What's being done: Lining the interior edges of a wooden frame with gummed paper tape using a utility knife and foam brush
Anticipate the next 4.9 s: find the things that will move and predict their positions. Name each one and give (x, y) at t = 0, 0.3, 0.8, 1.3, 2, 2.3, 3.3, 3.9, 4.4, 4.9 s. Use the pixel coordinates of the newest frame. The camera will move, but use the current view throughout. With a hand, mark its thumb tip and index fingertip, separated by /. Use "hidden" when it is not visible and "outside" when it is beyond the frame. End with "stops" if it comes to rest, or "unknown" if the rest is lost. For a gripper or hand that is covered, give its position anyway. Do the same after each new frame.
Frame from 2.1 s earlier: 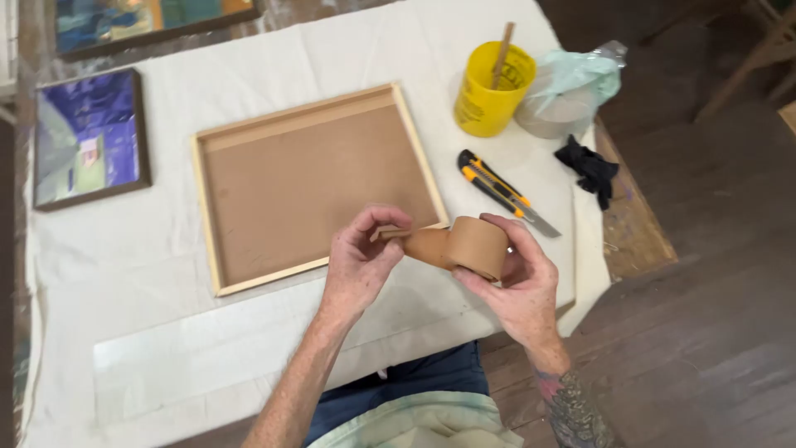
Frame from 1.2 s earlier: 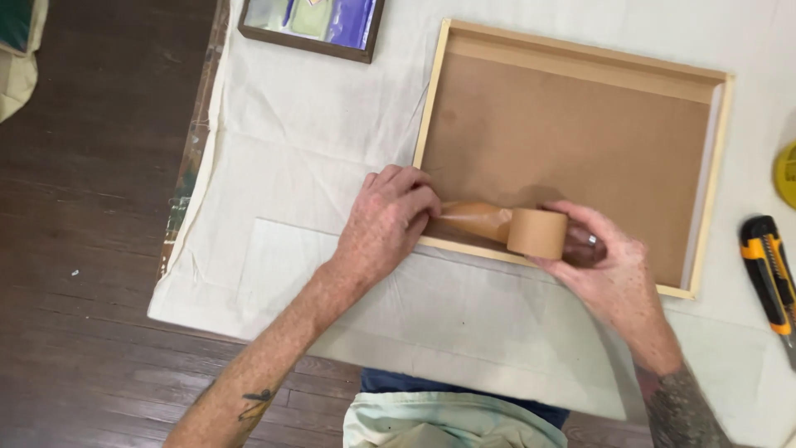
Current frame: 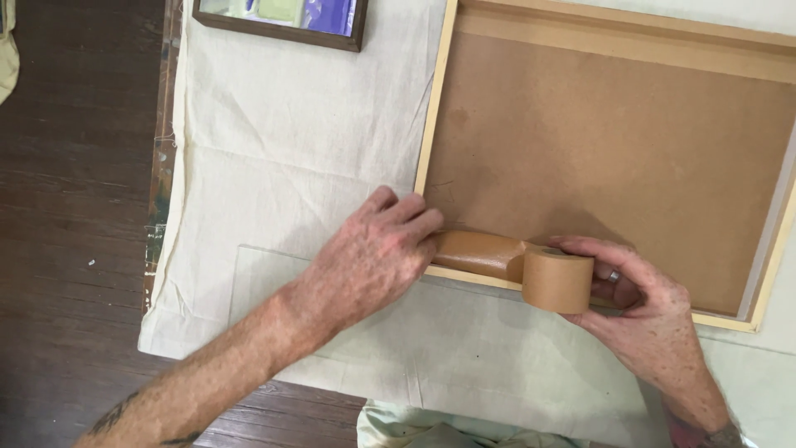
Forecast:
roll of brown paper tape: (557, 280) (559, 278) (558, 272) (559, 276) (561, 288) (561, 288) (563, 290) (562, 284) (559, 283) (742, 299)
left hand: (422, 239)/(417, 248) (419, 279)/(418, 265) (426, 240)/(407, 258) (432, 230)/(410, 254) (395, 232)/(412, 245) (402, 237)/(413, 248) (412, 229)/(409, 242) (421, 237)/(412, 244) (419, 242)/(415, 241) (407, 251)/(410, 216)
right hand: (553, 309)/(565, 249) (553, 308)/(567, 247) (554, 298)/(574, 243) (554, 303)/(575, 248) (556, 309)/(573, 261) (556, 307)/(574, 262) (556, 305)/(579, 267) (554, 311)/(577, 260) (550, 310)/(572, 258) (729, 324)/(766, 270)

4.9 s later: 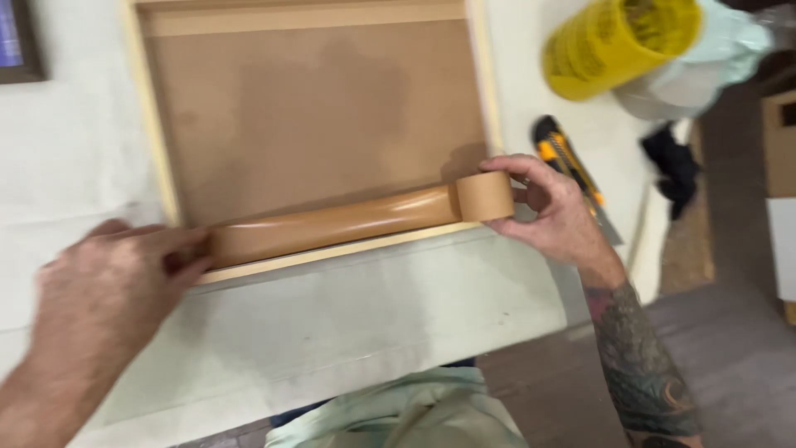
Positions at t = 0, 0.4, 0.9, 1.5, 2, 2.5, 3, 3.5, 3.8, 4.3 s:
roll of brown paper tape: (485, 197) (550, 186) (554, 191) (539, 199) (537, 199) (537, 200) (541, 202) (554, 194) (600, 184) (631, 215)
strip of brown paper tape: (333, 224) (361, 218) (364, 220) (357, 222) (354, 223) (354, 222) (356, 221) (348, 222) (506, 199) (570, 322)
left hand: (205, 268)/(195, 232) (204, 260)/(193, 235) (207, 264)/(194, 238) (207, 265)/(195, 238) (208, 264)/(196, 235) (206, 260)/(193, 237) (195, 255)/(197, 235) (494, 185)/(497, 154) (517, 181)/(516, 169) (541, 243)/(537, 210)
right hand: (487, 220)/(488, 167) (544, 208)/(546, 157) (553, 212)/(540, 160) (506, 207)/(504, 198) (502, 191)/(500, 184) (506, 210)/(500, 182) (505, 210)/(497, 178) (504, 205)/(514, 164) (578, 181)/(577, 167) (587, 263)/(590, 237)

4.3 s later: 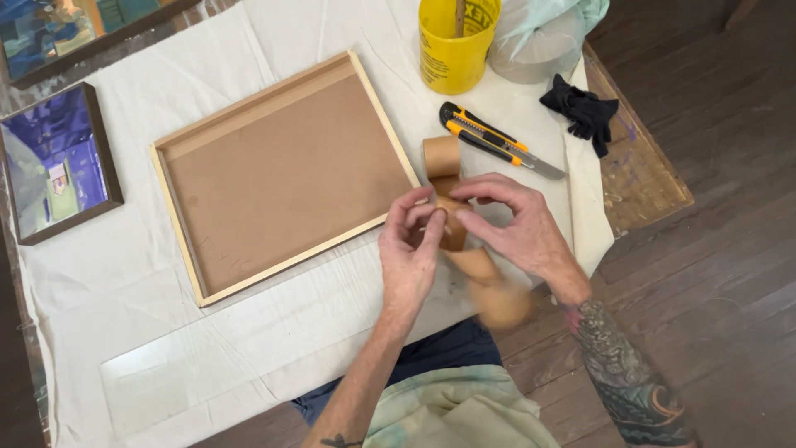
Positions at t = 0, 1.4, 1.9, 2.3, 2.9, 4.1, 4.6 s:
strip of brown paper tape: (479, 271) (460, 213) (477, 219) (466, 225) (470, 244) (474, 200) (474, 204)
black and orange utility knife: (495, 139) (495, 139) (495, 139) (495, 139) (495, 139) (608, 121) (574, 136)
left hand: (443, 214)/(432, 189) (445, 187)/(440, 177) (445, 184)/(443, 175) (440, 188)/(443, 180) (445, 192)/(447, 187) (443, 187)/(440, 173) (445, 187)/(443, 174)
right hand: (454, 213)/(450, 193) (446, 182)/(450, 172) (461, 183)/(458, 172) (455, 185)/(450, 179) (450, 188)/(451, 184) (570, 128)/(578, 124) (538, 141)/(540, 146)

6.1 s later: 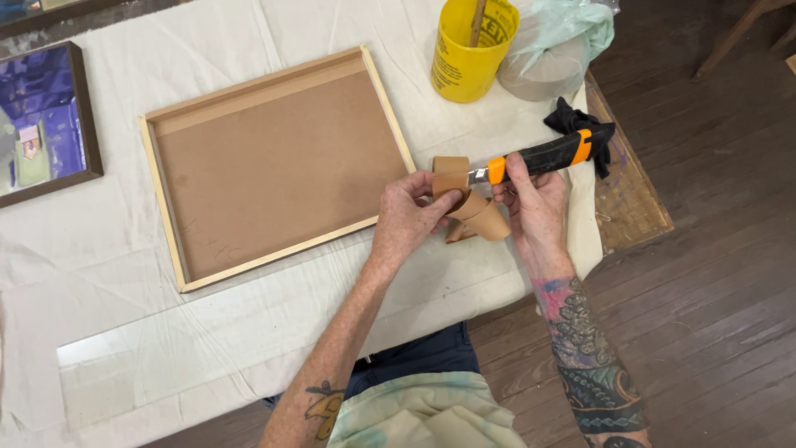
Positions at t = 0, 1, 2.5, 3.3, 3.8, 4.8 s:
strip of brown paper tape: (475, 212) (475, 219) (645, 250) (635, 275) (618, 275) (600, 248)
black and orange utility knife: (535, 159) (544, 154) (485, 138) stops
left hand: (460, 196)/(452, 185) (468, 204)/(454, 201) (646, 235)/(660, 228) (660, 235)/(665, 233) (637, 231)/(643, 225) (627, 194)/(638, 197)
right hand: (511, 155)/(510, 163) (520, 146)/(525, 153) (644, 269)/(650, 251) (612, 303)/(621, 302) (602, 321)/(600, 315) (585, 294)/(584, 299)

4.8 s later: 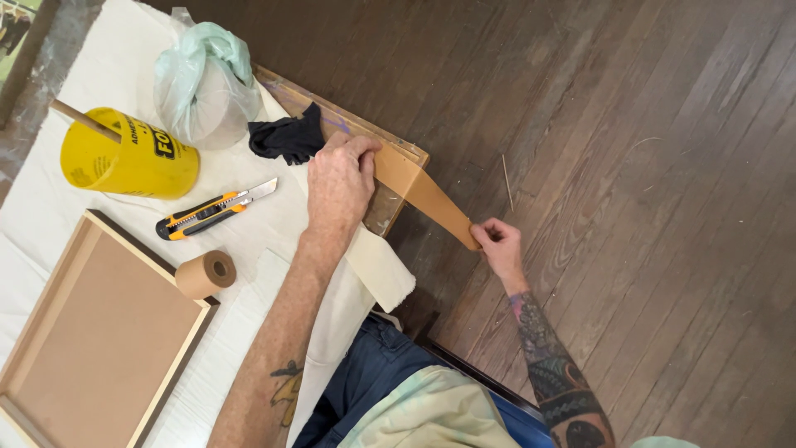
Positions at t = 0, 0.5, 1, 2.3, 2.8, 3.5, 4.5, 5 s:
strip of brown paper tape: (425, 195) (424, 198) (355, 153) (280, 119) (280, 123) (282, 130) (346, 153) (469, 228)
left hand: (370, 155)/(382, 150) (360, 153)/(370, 149) (248, 116)/(253, 100) (140, 45)/(137, 36) (145, 46)/(145, 39) (144, 61)/(160, 50) (267, 95)/(271, 96) (439, 219)/(446, 207)
right hand: (471, 226)/(474, 232) (477, 253)/(476, 248) (437, 206)/(436, 202) (404, 199)/(420, 185) (406, 197)/(425, 183) (410, 198)/(430, 209) (433, 211)/(440, 200) (496, 266)/(496, 261)

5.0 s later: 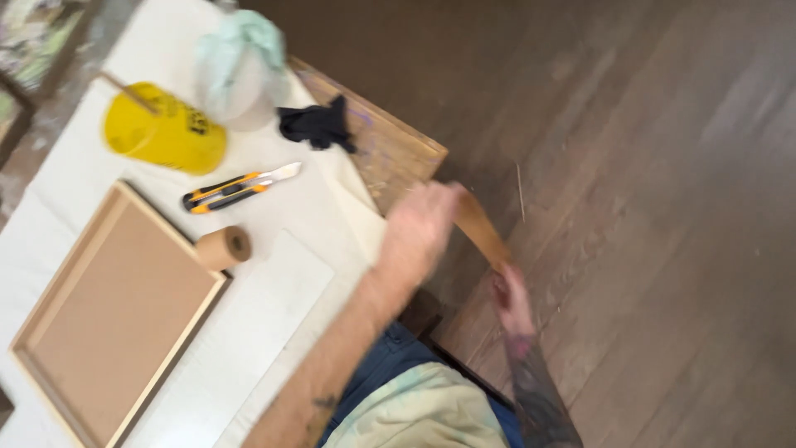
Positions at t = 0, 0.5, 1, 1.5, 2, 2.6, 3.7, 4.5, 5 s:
strip of brown paper tape: (479, 228) (262, 346) (246, 387) (261, 374) (261, 374) (261, 374) (261, 374) (247, 359) (243, 360)
foam brush with wooden handle: (134, 96) (134, 96) (134, 96) (134, 96) (120, 110) (109, 119) (206, 264) (134, 434) outside
yellow plastic cup: (163, 128) (163, 128) (163, 128) (163, 128) (159, 127) (180, 127) (171, 144) stops
left hand: (452, 203)/(459, 192) outside outside (115, 333)/(71, 291) (189, 149)/(99, 113) (213, 163)/(121, 108) outside outside outside
right hand: (503, 268)/(503, 264) (295, 296)/(280, 297) (217, 342)/(200, 349) (159, 151)/(147, 136) (101, 118)/(138, 108) (93, 115)/(110, 106) (182, 251)/(191, 233) (126, 429)/(127, 418) outside

